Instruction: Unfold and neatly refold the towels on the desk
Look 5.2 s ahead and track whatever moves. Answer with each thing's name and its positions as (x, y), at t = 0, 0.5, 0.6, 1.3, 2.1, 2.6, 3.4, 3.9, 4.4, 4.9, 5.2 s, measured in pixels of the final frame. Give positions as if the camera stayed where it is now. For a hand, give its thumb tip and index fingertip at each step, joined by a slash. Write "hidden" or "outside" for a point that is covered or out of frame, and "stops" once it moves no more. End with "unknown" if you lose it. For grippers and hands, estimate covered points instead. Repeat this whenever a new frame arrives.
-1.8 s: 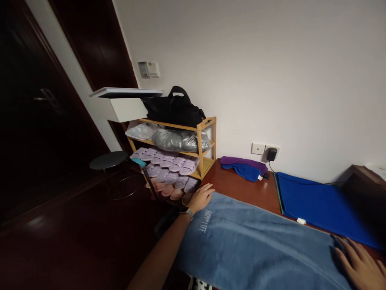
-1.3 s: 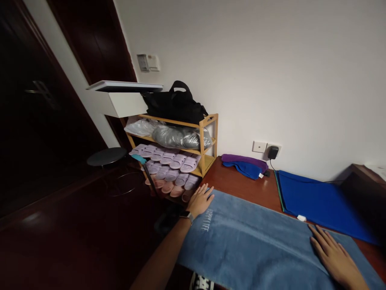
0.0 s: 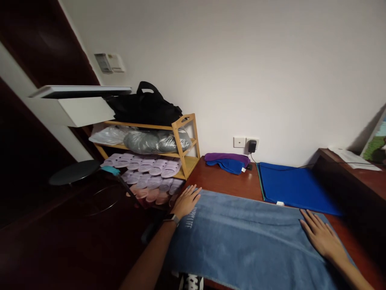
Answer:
gray-blue towel with white lettering: (247, 237) (247, 237) (247, 237) (247, 237) (247, 237) (247, 237) (244, 219) (237, 216) (235, 230) (212, 232) (214, 230)
left hand: (200, 196)/(201, 188) (201, 202)/(204, 193) (200, 210)/(203, 198) (194, 207)/(197, 200) (183, 215)/(186, 209) (291, 263)/(289, 261) outside outside (273, 257)/(262, 235) (149, 260)/(149, 264) (141, 265)/(142, 275)
right hand: (303, 226)/(301, 212) (285, 222)/(283, 208) (264, 224)/(261, 210) (309, 236)/(303, 220) (333, 224)/(326, 216) (327, 221)/(317, 210) (329, 218)/(317, 209) (319, 215)/(319, 212) (274, 174)/(268, 169) (188, 190)/(184, 190) (191, 192)/(187, 190)

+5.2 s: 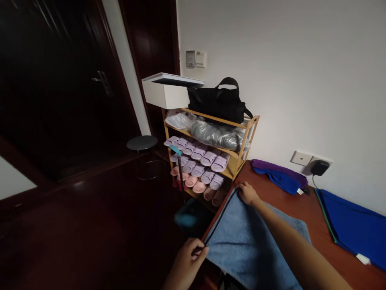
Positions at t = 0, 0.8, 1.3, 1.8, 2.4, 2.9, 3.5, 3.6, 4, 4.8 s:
gray-blue towel with white lettering: (253, 240) (261, 241) (293, 231) outside (320, 253) (282, 254) (295, 261) (292, 261) (292, 262) (291, 256)
left hand: (209, 246)/(206, 256) (212, 242)/(212, 240) (248, 196)/(240, 197) outside/(342, 188) (287, 180)/(277, 182) (277, 230)/(278, 217) (289, 228)/(290, 217) (286, 228)/(286, 215) (273, 238)/(264, 222) (320, 245)/(317, 230)
right hand: (240, 192)/(235, 188) (258, 191)/(255, 188) outside unknown

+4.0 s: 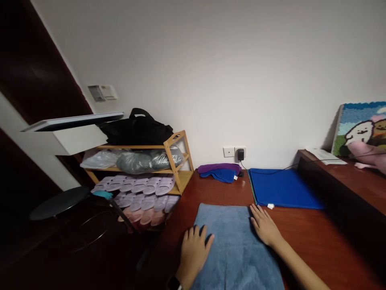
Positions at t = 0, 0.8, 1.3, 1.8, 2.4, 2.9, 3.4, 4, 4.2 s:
gray-blue towel with white lettering: (230, 246) (223, 244) stops
left hand: (212, 236)/(206, 226) (245, 220)/(244, 208) (213, 209)/(212, 201) (216, 206)/(214, 197) (217, 216)/(214, 205) (210, 209)/(208, 201) (221, 219)/(219, 208) (206, 216)/(203, 205) (211, 214)/(210, 204)
right hand: (251, 219)/(250, 207) (255, 220)/(256, 208) (254, 221)/(254, 208) (254, 220)/(258, 208) (253, 221)/(258, 209) (243, 212)/(246, 201) unknown

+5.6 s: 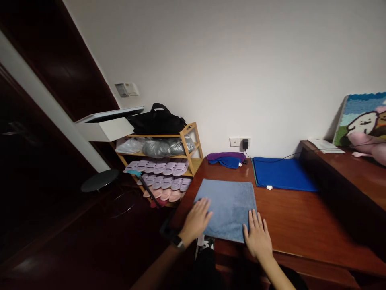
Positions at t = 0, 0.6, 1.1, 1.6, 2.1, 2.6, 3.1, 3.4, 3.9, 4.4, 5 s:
left hand: (212, 215)/(213, 201) (195, 231)/(198, 215) (180, 234)/(190, 228) (167, 181)/(170, 177) (200, 174)/(202, 174) (204, 179)/(206, 178) (219, 189)/(219, 182) (210, 187)/(209, 180) (219, 184)/(217, 177) (215, 190)/(211, 183) (210, 187)/(207, 182)
right hand: (244, 225)/(250, 211) (243, 223)/(248, 210) (252, 249)/(246, 234) (269, 198)/(268, 196) (250, 182)/(254, 189) (249, 184)/(248, 180) (244, 191)/(248, 184) unknown

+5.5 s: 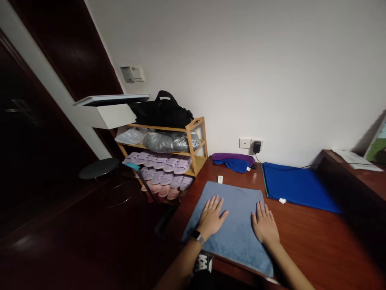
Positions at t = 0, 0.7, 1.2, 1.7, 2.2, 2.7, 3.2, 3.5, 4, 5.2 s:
left hand: (228, 213)/(224, 200) (215, 208)/(209, 196) (228, 225)/(225, 208) (208, 218)/(203, 204) (202, 213)/(200, 201) (216, 229)/(215, 211) (202, 228)/(200, 211) (199, 231)/(201, 214) (238, 197)/(238, 189) (238, 206)/(237, 194)
right hand: (252, 214)/(258, 204) (255, 234)/(261, 221) (256, 236)/(260, 221) (254, 243)/(260, 228) (254, 245)/(260, 230) (254, 246)/(260, 230) (252, 206)/(254, 196) (251, 200)/(256, 192) stops

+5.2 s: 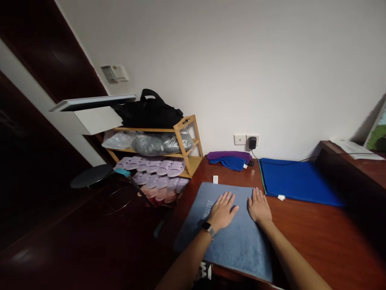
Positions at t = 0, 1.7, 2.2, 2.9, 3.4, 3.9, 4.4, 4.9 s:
gray-blue towel with white lettering: (226, 223) (226, 223) (226, 223) (226, 223) (213, 227) (219, 280) (339, 285) (356, 190)
stack of folded royal blue and green towels: (294, 180) (294, 180) (294, 176) (312, 223) (318, 238) stops
left hand: (235, 207)/(234, 194) (192, 244)/(196, 225) unknown
right hand: (249, 198)/(255, 189) (259, 229)/(257, 215) (282, 193)/(281, 184) (292, 258)/(290, 235) (251, 286)/(240, 268) (353, 289)/(314, 246) outside outside

